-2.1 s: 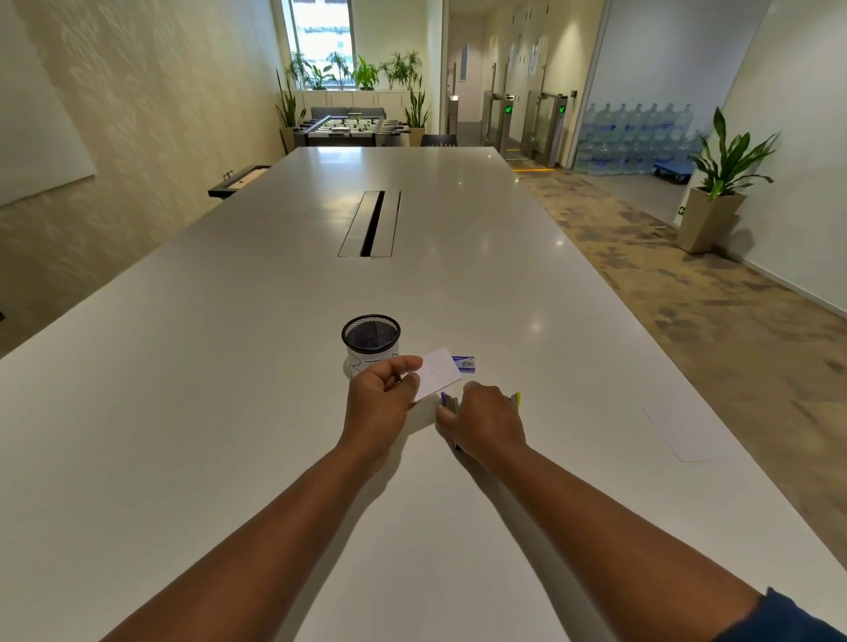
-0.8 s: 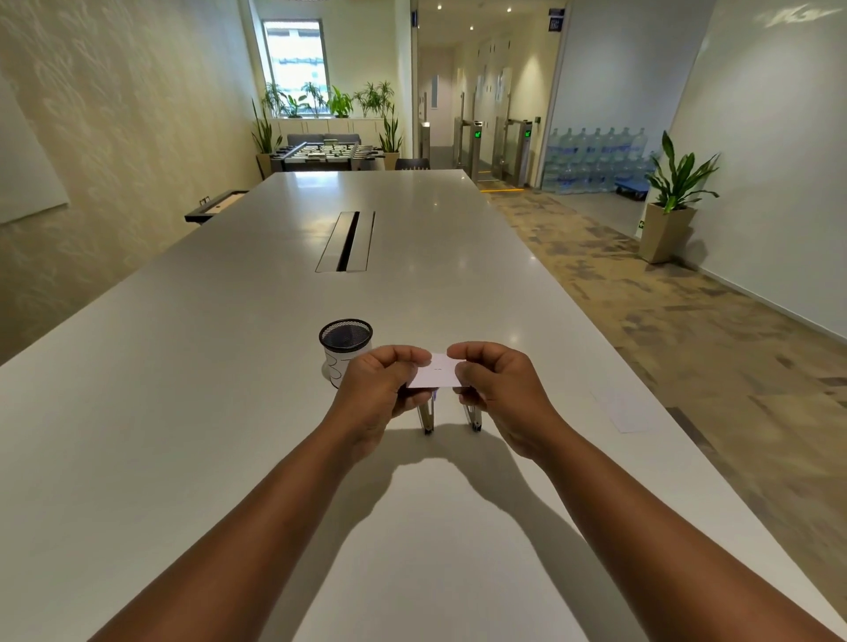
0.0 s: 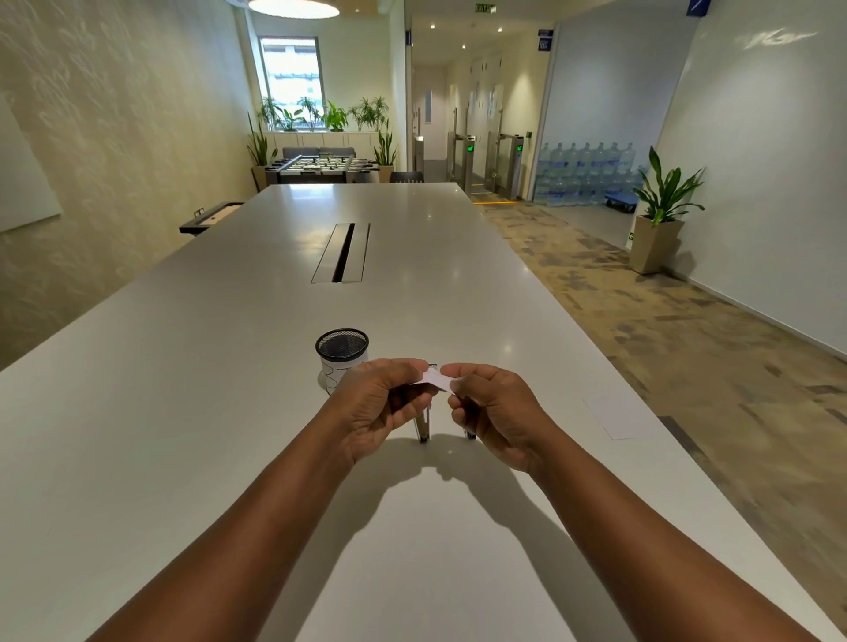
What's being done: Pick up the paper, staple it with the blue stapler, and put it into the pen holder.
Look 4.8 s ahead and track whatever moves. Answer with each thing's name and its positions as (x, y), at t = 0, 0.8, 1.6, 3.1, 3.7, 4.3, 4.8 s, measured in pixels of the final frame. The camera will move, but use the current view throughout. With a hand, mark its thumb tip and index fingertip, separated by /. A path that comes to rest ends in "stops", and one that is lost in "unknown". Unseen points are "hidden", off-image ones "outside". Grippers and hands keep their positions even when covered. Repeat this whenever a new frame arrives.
small pale pink paper: (435, 379) (440, 377) (437, 386) (445, 385) (429, 388) (388, 396) (369, 346)
left hand: (419, 380)/(425, 373) (422, 391)/(433, 369) (431, 375)/(426, 375) (435, 394)/(431, 381) (414, 403)/(420, 377) (375, 402)/(356, 387) (329, 431)/(340, 435)
right hand: (452, 387)/(439, 378) (452, 384)/(446, 357) (450, 392)/(442, 369) (451, 392)/(443, 370) (446, 397)/(441, 369) (410, 406)/(413, 391) (401, 344)/(382, 341)

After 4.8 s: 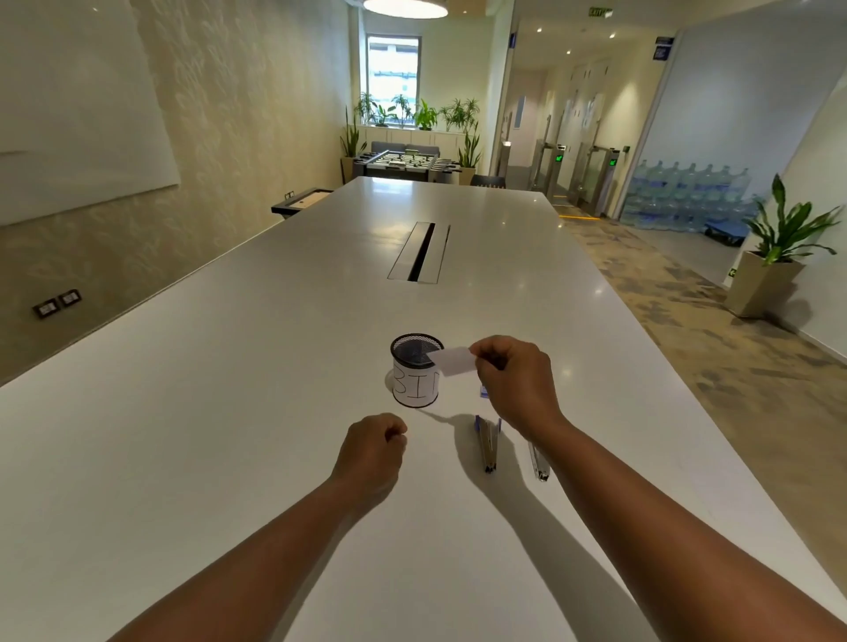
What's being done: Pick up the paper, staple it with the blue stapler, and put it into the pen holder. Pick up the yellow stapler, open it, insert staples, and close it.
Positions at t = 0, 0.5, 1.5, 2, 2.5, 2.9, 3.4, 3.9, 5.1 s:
small pale pink paper: (451, 360) (420, 347) hidden hidden hidden hidden hidden hidden hidden
yellow stapler: (539, 458) (539, 458) (539, 458) (537, 441) (554, 438) (562, 481) (566, 495) (570, 494) (555, 487)
left hand: (394, 439)/(404, 445) (403, 426)/(406, 435) (419, 433)/(426, 426) (479, 440)/(490, 432) (556, 449)/(554, 437) (555, 449)/(564, 454) (552, 453)/(553, 472) (551, 440)/(541, 447) (556, 468)/(532, 432)
right hand: (485, 364)/(466, 358) (437, 339)/(421, 335) (546, 408)/(534, 397) (536, 445)/(548, 440) (565, 464)/(567, 447) (563, 460)/(560, 451) (574, 461)/(570, 468) (617, 466)/(628, 476) (567, 501)/(563, 497)

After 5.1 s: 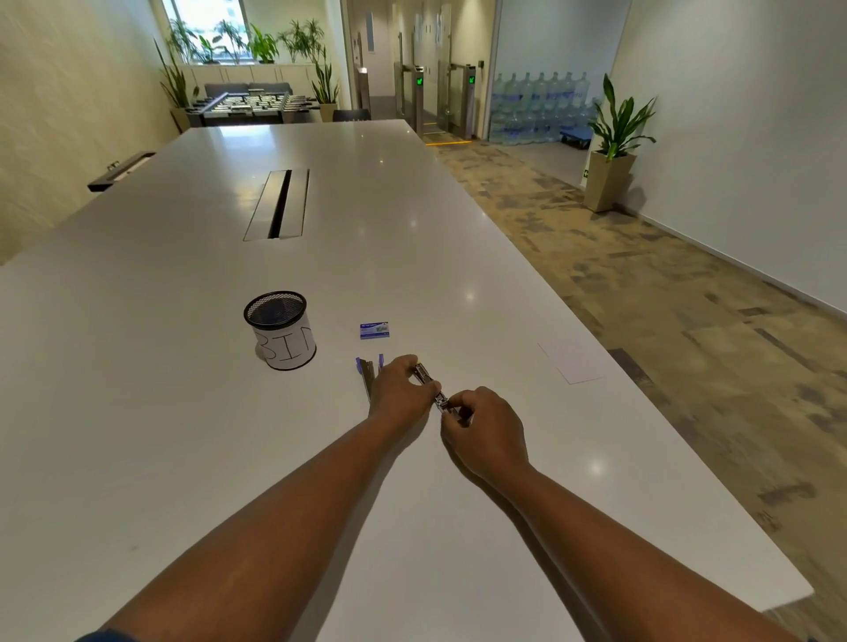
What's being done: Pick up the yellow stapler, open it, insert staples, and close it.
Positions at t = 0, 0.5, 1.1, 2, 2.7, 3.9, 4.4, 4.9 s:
left hand: (437, 384)/(412, 358) (410, 364)/(413, 333) (394, 361)/(414, 349) (406, 366)/(413, 367) (369, 329)/(365, 311) (378, 336)/(375, 327) stops
right hand: (447, 409)/(445, 407) (430, 397)/(437, 369) (414, 391)/(416, 348) (420, 394)/(416, 368) (432, 334)/(424, 329) (412, 322)/(402, 322) (397, 321)/(409, 333) (413, 323)/(408, 327)

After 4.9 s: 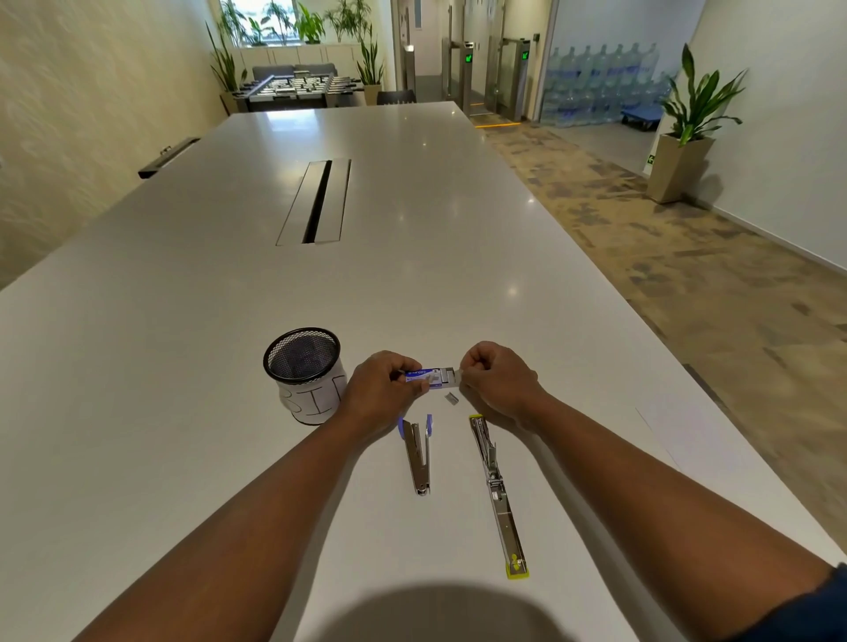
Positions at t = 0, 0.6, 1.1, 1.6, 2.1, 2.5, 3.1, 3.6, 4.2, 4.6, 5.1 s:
short strip of silver staples: (451, 398) (451, 398) (451, 398) (451, 398) (450, 397) (456, 386) (503, 455) hidden hidden hidden hidden
left hand: (425, 383)/(421, 370) (424, 382)/(420, 367) (425, 382)/(422, 366) (426, 381)/(423, 366) (427, 380)/(418, 359) (435, 376)/(435, 359) (473, 410)/(480, 407) (485, 433)/(490, 433) (483, 431)/(492, 425) (481, 449)/(482, 420) (477, 423)/(474, 417)
right hand: (470, 371)/(465, 376) (448, 368)/(455, 372) (446, 371)/(454, 371) (446, 376)/(452, 371) (448, 403)/(456, 392) (464, 394)/(468, 384) (497, 473)/(506, 465) (486, 484)/(509, 480) (487, 482)/(505, 477) (486, 482)/(503, 477) (489, 480)/(505, 470)

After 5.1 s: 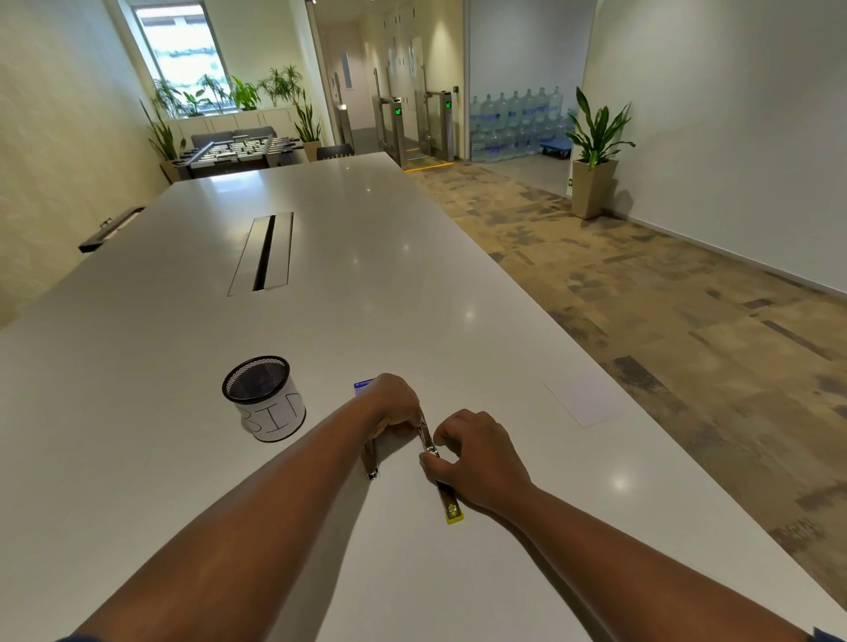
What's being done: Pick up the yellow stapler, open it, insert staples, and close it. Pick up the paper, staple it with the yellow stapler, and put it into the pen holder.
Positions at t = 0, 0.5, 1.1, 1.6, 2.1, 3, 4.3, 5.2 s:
small pale pink paper: (585, 398) (585, 398) (585, 398) (585, 398) (585, 398) (585, 398) hidden (570, 411)
yellow stapler: (438, 467) (437, 468) (448, 462) (424, 423) (434, 416) (438, 448) (575, 409) (644, 404)
left hand: (414, 415)/(413, 410) (410, 401)/(413, 399) (428, 416)/(414, 417) (399, 382)/(390, 374) (427, 428)/(430, 407) (423, 395)/(416, 434) (517, 403)/(513, 418) (574, 422)/(554, 389)
right hand: (424, 454)/(438, 446) (427, 451)/(423, 436) (440, 461)/(432, 406) (438, 467)/(431, 418) (431, 440)/(429, 406) (425, 453)/(435, 449) (576, 422)/(588, 427) (626, 405)/(630, 418)

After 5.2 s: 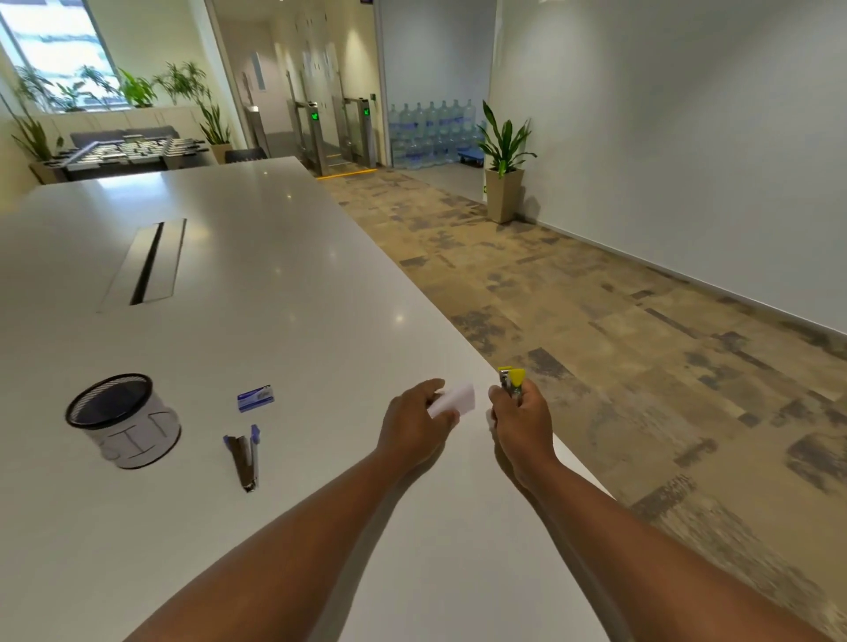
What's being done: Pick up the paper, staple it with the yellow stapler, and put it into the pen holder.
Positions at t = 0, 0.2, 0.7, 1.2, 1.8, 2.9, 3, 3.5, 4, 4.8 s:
small pale pink paper: (453, 400) (398, 393) (223, 436) (190, 448) (200, 424) (159, 462) (160, 472) (160, 478) (162, 456) (159, 473)
yellow stapler: (512, 387) (467, 389) (325, 393) (300, 374) (292, 403) (304, 373) (280, 368) (256, 393) (266, 388) (260, 417)
left hand: (451, 410)/(435, 381) (396, 396)/(392, 387) (216, 403)/(251, 399) (200, 427)/(208, 420) (193, 417)/(200, 406) (172, 427)/(183, 415) (173, 429)/(193, 418) (177, 412)/(181, 395) (202, 411)/(191, 408) (216, 426)/(207, 432)
right hand: (492, 389)/(496, 400) (435, 386)/(433, 397) (293, 407)/(293, 407) (265, 379)/(268, 377) (262, 409)/(244, 413) (272, 376)/(251, 380) (237, 387)/(231, 400) (218, 416)/(228, 425) (222, 401)/(224, 401) (242, 432)/(235, 426)

